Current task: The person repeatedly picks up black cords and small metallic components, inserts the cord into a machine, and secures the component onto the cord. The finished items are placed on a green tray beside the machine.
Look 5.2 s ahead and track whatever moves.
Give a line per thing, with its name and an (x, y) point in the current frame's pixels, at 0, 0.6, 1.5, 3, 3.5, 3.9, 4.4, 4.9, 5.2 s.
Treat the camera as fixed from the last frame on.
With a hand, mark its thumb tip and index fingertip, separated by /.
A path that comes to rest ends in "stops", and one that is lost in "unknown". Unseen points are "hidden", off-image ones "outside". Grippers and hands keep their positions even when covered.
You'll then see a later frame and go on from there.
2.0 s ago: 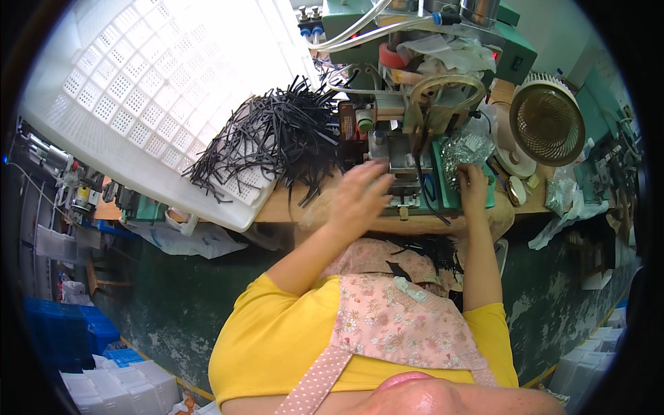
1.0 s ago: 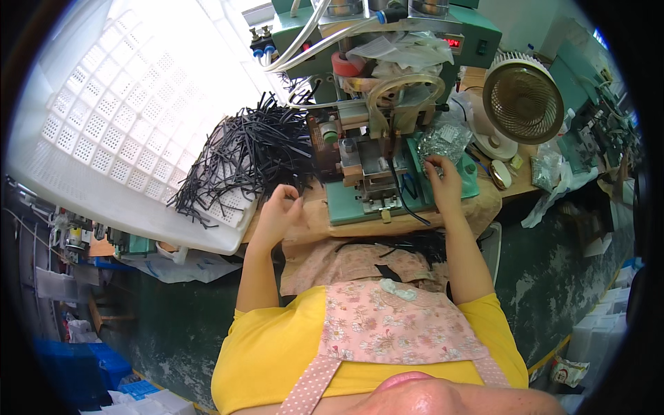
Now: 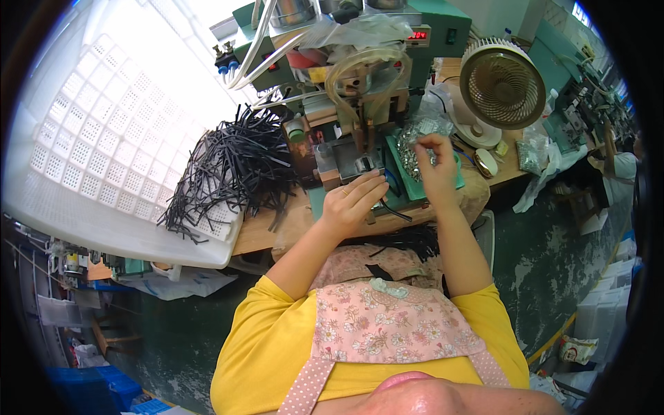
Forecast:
black cord: hidden hidden (234, 143) (388, 209) (384, 211) (371, 206) stops
left hand: (378, 195)/(385, 183) (376, 197)/(383, 185) (241, 152)/(237, 149) (374, 193)/(381, 181) (375, 192)/(384, 181) (280, 146)/(290, 141) (286, 136)/(300, 134) (271, 149)/(269, 139) (248, 152)/(252, 142)
right hand: (418, 149)/(422, 142) (408, 164)/(404, 156) (418, 163)/(418, 159) (392, 149)/(401, 141) (422, 166)/(421, 158) (423, 160)/(422, 152) stops

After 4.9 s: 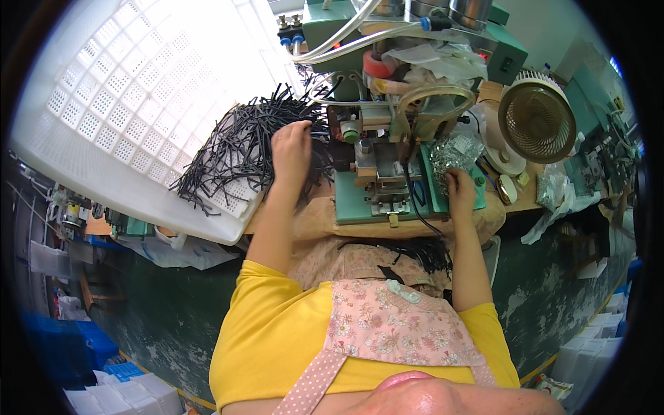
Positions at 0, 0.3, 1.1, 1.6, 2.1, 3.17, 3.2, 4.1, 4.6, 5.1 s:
black cord: hidden hidden (334, 142) (405, 217) (410, 213) (408, 204) (408, 204) hidden hidden hidden
left hand: (306, 133)/(305, 124) (280, 132)/(286, 123) (371, 150)/(383, 150) (406, 176)/(418, 186) (408, 174)/(420, 184) (287, 125)/(285, 123) (285, 122)/(284, 118) (406, 199)/(416, 187) (410, 200)/(418, 191) (292, 119)/(291, 113)
right hand: (448, 176)/(450, 171) (447, 175)/(449, 171) (403, 162)/(413, 155) (485, 160)/(492, 154) (452, 181)/(453, 173) (447, 173)/(449, 169) (446, 173)/(449, 170) (420, 163)/(428, 158) (451, 180)/(452, 173) (449, 172)/(450, 167)

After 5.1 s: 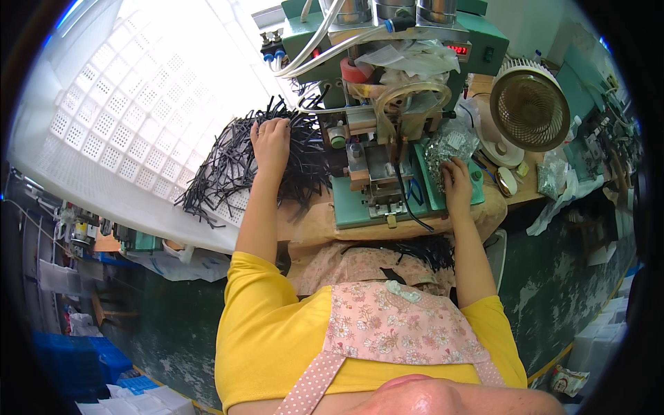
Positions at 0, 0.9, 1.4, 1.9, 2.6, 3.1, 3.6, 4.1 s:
black cord: hidden (263, 144) (403, 221) (411, 215) (404, 205) (404, 205) (404, 205) hidden
black cord: hidden hidden hidden hidden hidden (271, 124) (322, 139) (337, 156)
left hand: (287, 129)/(286, 124) (269, 144)/(253, 135) (389, 196)/(395, 184) (404, 199)/(410, 190) (292, 131)/(289, 124) (273, 131)/(274, 127) (328, 150)/(335, 144) (351, 152)/(355, 145)
right hand: (445, 170)/(446, 164) (421, 163)/(423, 156) (399, 163)/(408, 155) (458, 178)/(463, 167) (447, 174)/(449, 169) (449, 172)/(450, 166) (415, 161)/(415, 152) (395, 166)/(404, 160)

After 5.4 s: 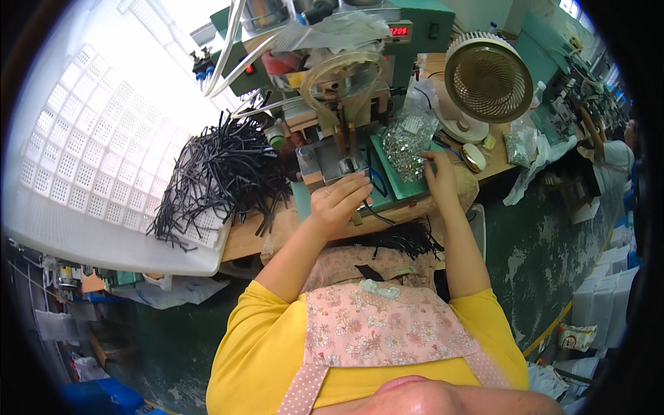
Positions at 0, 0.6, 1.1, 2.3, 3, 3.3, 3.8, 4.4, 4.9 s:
black cord: (373, 212) (370, 196) (370, 196) hidden hidden hidden hidden hidden hidden
black cord: hidden hidden (227, 127) (379, 209) (372, 195) (372, 195) (372, 195) hidden hidden
black cord: hidden hidden hidden hidden hidden hidden (221, 161) (369, 218) (376, 208)
left hand: (367, 197)/(370, 188) (258, 154)/(255, 149) (229, 135)/(225, 134) (364, 196)/(371, 185) (254, 138)/(250, 137) (253, 144)/(248, 145) (222, 162)/(219, 153) (353, 198)/(360, 185) (366, 196)/(371, 184)
right hand: (424, 165)/(423, 156) (404, 159)/(404, 152) (404, 159)/(404, 156) (414, 151)/(417, 143) (407, 159)/(405, 153) (408, 157)/(407, 151) (394, 158)/(394, 152) (355, 158)/(362, 149) (402, 161)/(402, 154)

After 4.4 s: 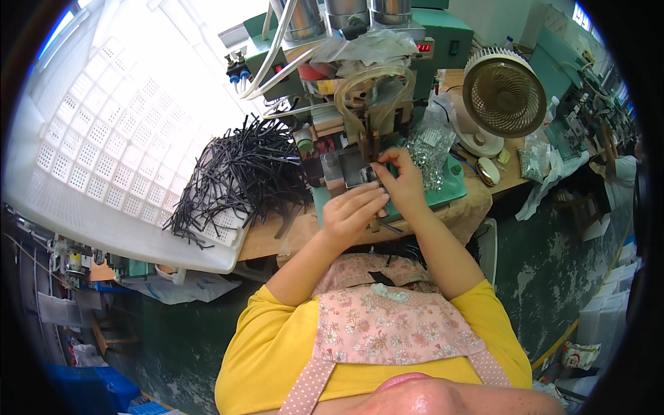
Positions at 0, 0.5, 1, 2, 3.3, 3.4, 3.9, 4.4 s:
black cord: (386, 225) (393, 217) (387, 206) (387, 206) hidden hidden hidden hidden
black cord: hidden hidden hidden (252, 177) (395, 218) (396, 216) (388, 207) (388, 207)
left hand: (372, 205)/(380, 193) (384, 203)/(390, 192) (284, 159)/(279, 151) (254, 174)/(250, 169) (380, 202)/(389, 190) (379, 202)/(389, 190) (277, 157)/(271, 152) (269, 158)/(264, 158)
right hand: (376, 167)/(382, 159) (419, 173)/(419, 165) (423, 170)/(421, 164) (397, 163)/(396, 155) (432, 174)/(432, 166) (427, 173)/(425, 165) (424, 168)/(425, 161) (421, 169)/(424, 166)

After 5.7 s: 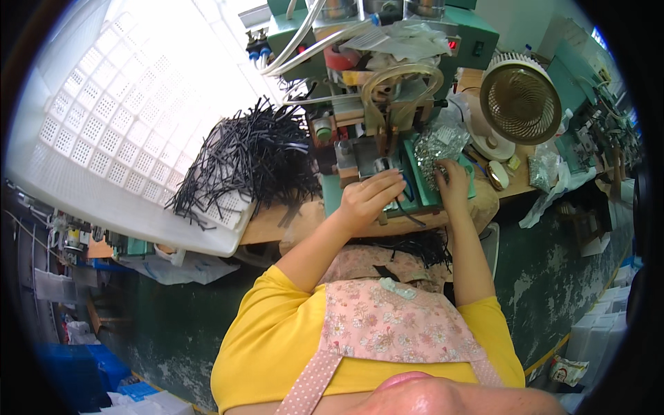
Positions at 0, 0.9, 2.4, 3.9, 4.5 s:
black cord: hidden (283, 176) (317, 146) (400, 201) (400, 201)
left hand: (395, 192)/(402, 182) (285, 177)/(280, 175) (338, 150)/(344, 139) (287, 146)/(287, 137) (277, 154)/(273, 142)
right hand: (438, 170)/(439, 164) (436, 167)/(435, 162) (384, 159)/(392, 154) (440, 169)/(442, 161) (427, 162)/(426, 155)

